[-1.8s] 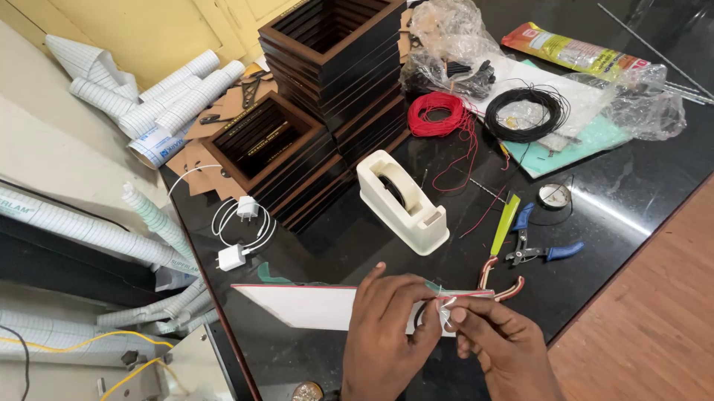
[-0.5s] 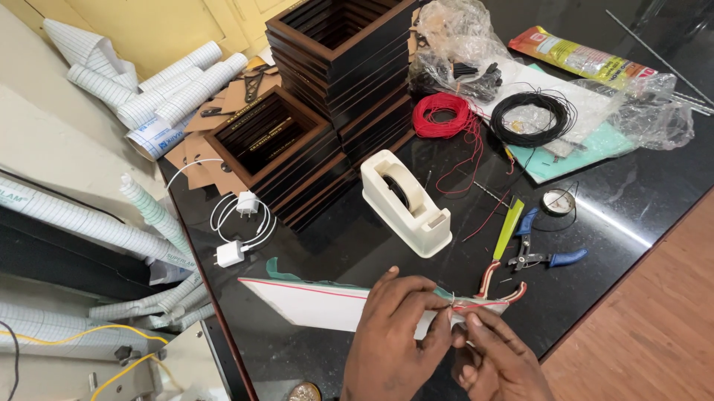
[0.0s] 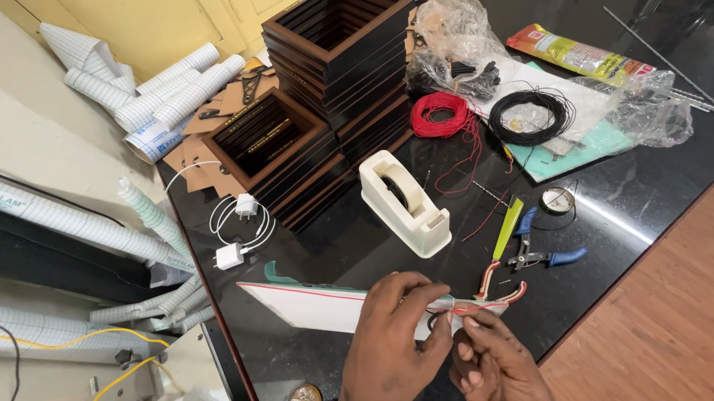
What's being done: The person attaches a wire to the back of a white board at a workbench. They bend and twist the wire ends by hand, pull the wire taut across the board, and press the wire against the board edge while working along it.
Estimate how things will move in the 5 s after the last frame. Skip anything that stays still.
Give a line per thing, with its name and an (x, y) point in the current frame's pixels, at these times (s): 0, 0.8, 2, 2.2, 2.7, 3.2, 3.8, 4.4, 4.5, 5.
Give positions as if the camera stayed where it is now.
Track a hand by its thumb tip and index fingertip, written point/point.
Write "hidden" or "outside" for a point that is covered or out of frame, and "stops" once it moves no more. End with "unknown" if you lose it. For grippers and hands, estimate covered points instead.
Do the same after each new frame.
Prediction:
white board with green backing: (368, 312) (365, 314) (375, 315) (373, 314) (372, 319) (372, 328) (371, 323) (374, 323) stops
left hand: (446, 321)/(442, 291) (449, 317)/(444, 303) (451, 322)/(447, 311) (448, 324)/(446, 312) (446, 334)/(440, 329) (452, 339)/(457, 324) (454, 347)/(451, 326) (461, 340)/(451, 326) (461, 335)/(449, 321) (463, 329)/(452, 318)
right hand: (477, 327)/(465, 314) (472, 318)/(460, 313) (498, 336)/(487, 340) (474, 357)/(486, 320) (472, 323)/(475, 309) (474, 317)/(480, 298) (476, 349)/(481, 324) (476, 341)/(479, 324) (477, 341)/(483, 326) (484, 342)/(488, 323)

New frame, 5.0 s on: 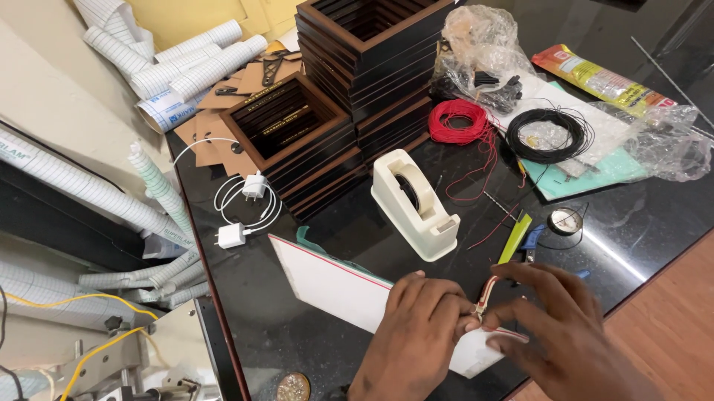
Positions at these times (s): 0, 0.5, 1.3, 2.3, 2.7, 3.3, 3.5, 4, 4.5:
left hand: (476, 324)/(465, 312) (466, 319)/(463, 311) (475, 330)/(464, 324) (475, 329)/(471, 315) (466, 321)/(461, 312) (462, 330)/(462, 322) (474, 336)/(466, 322) (474, 334)/(465, 324) (464, 320)/(459, 306)
right hand: (493, 341)/(497, 322) (482, 334)/(489, 315) (513, 332)/(520, 327) (491, 337)/(494, 321) (476, 324)/(496, 326) (487, 324)/(488, 318) (490, 328)/(491, 321) (483, 336)/(489, 321) (481, 313)/(485, 299)

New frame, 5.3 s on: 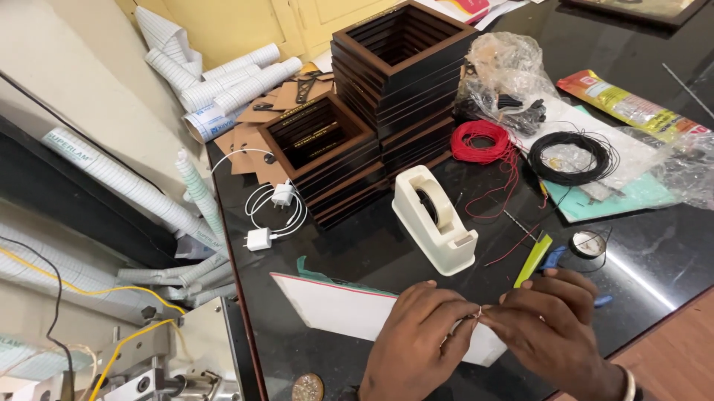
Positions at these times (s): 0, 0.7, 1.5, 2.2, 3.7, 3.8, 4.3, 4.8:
white board with green backing: (395, 319) (396, 315) (395, 323) (392, 328) (387, 329) (385, 328) (379, 331) (372, 331)
thin red wire: (393, 297) (390, 296) (384, 315) (383, 325) (373, 308) (373, 308) (371, 305) (363, 301)
left hand: (474, 325)/(471, 309) (482, 314)/(472, 301) (481, 343)/(489, 300) (479, 345)/(477, 330) (468, 339)/(458, 330) (465, 335)/(455, 331) (452, 326)/(446, 324) (446, 318)/(438, 322)
right hand: (486, 321)/(487, 310) (512, 316)/(505, 312) (501, 341)/(494, 325) (504, 357)/(495, 332) (496, 300)/(499, 301) (498, 303)/(499, 300) (488, 295)/(477, 279) (492, 307)/(478, 300)

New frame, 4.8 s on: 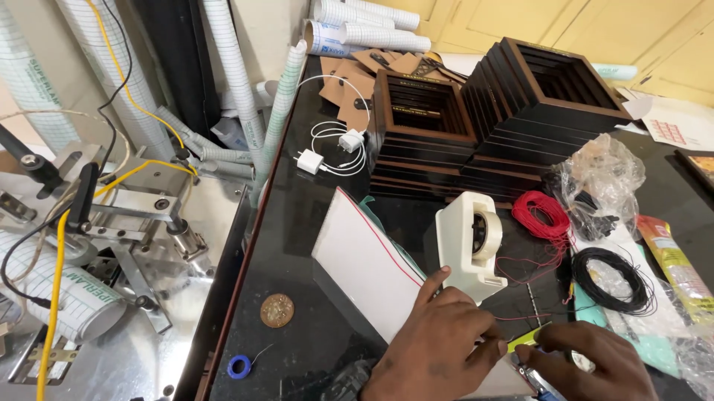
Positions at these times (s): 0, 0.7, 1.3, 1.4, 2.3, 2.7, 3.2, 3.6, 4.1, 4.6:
white board with green backing: (407, 312) (409, 309) (409, 309) (410, 310) (410, 313) (423, 327) (426, 325) (428, 327) (431, 325) (424, 335)
thin red wire: (416, 283) (420, 281) (420, 279) (422, 279) (425, 286) (438, 302) (439, 297) (439, 299) (442, 300) (437, 309)
left hand: (500, 349)/(485, 348) (504, 354)/(495, 353) (506, 360)/(496, 351) (508, 362)/(493, 351) (508, 373)/(494, 348) (528, 385)/(506, 362) (526, 388)/(506, 369) (520, 391)/(508, 372) (522, 396)/(505, 377) (526, 394)/(506, 375)
right hand: (528, 369)/(526, 355) (542, 374)/(535, 352) (539, 366)/(527, 349) (542, 368)/(526, 346) (534, 374)/(532, 367) (540, 368)/(571, 389) (575, 375)/(558, 360) outside/(539, 371) outside/(534, 374) (550, 381)/(552, 394)

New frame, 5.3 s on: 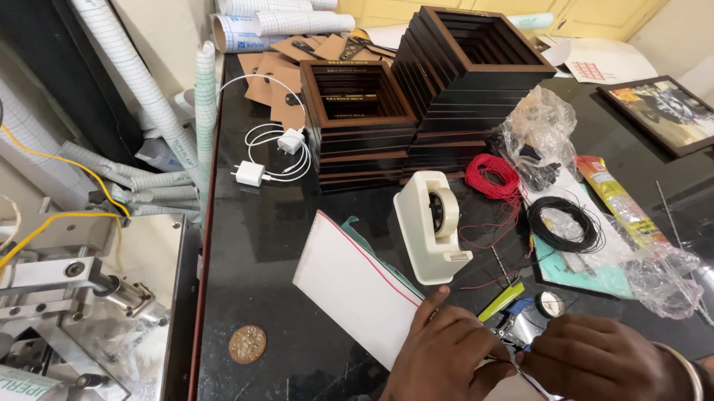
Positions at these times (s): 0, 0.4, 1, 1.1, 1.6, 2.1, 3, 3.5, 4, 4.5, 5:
white board with green backing: (408, 334) (407, 335) (407, 338) (408, 341) (396, 317) (400, 330) (404, 361) (405, 362) (407, 362) (406, 360) (400, 357)
thin red wire: (414, 303) (412, 304) (414, 303) (415, 306) (396, 298) (398, 308) (406, 342) (406, 348) (407, 345) (407, 344) (400, 339)
left hand: (509, 374)/(494, 361) (508, 378)/(493, 361) (508, 381)/(491, 359) (509, 384)/(497, 356) (503, 325)/(488, 319) (502, 318)/(488, 311) (520, 371)/(509, 360) (519, 374)/(505, 371) (523, 372)/(504, 368) (518, 373)/(502, 368) (511, 367)/(498, 360)
right hand: (548, 397)/(530, 360) (548, 389)/(526, 358) (531, 365)/(530, 360) (548, 381)/(531, 365) (516, 341)/(512, 326) (536, 297)/(539, 315) (549, 380)/(531, 363) (543, 352)/(546, 356) outside/(544, 359) (559, 379)/(531, 359) (534, 357)/(537, 363)

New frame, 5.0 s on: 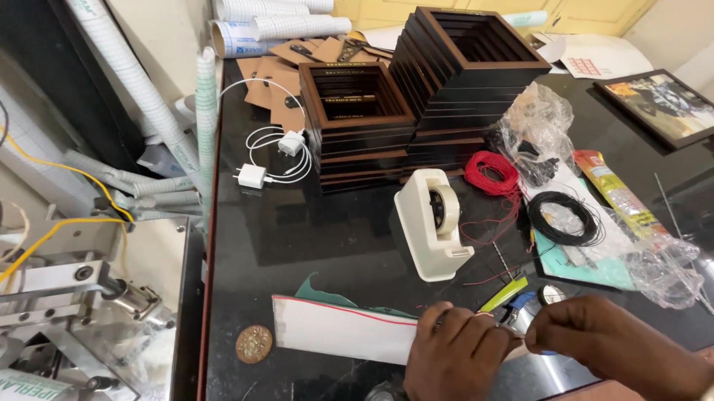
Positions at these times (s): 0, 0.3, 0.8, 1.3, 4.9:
white board with green backing: (406, 340) (405, 342) (405, 342) (412, 343) (428, 342)
thin red wire: (406, 323) (405, 324) (406, 324) (412, 323) (426, 322)
left hand: (516, 344)/(502, 338) (518, 342)/(499, 340) (515, 346)/(503, 338) (520, 346)/(503, 342) (318, 276)/(316, 237)
right hand: (539, 338)/(542, 344) (572, 358)/(538, 330) (538, 355)/(530, 327) (538, 347)/(540, 339) unknown

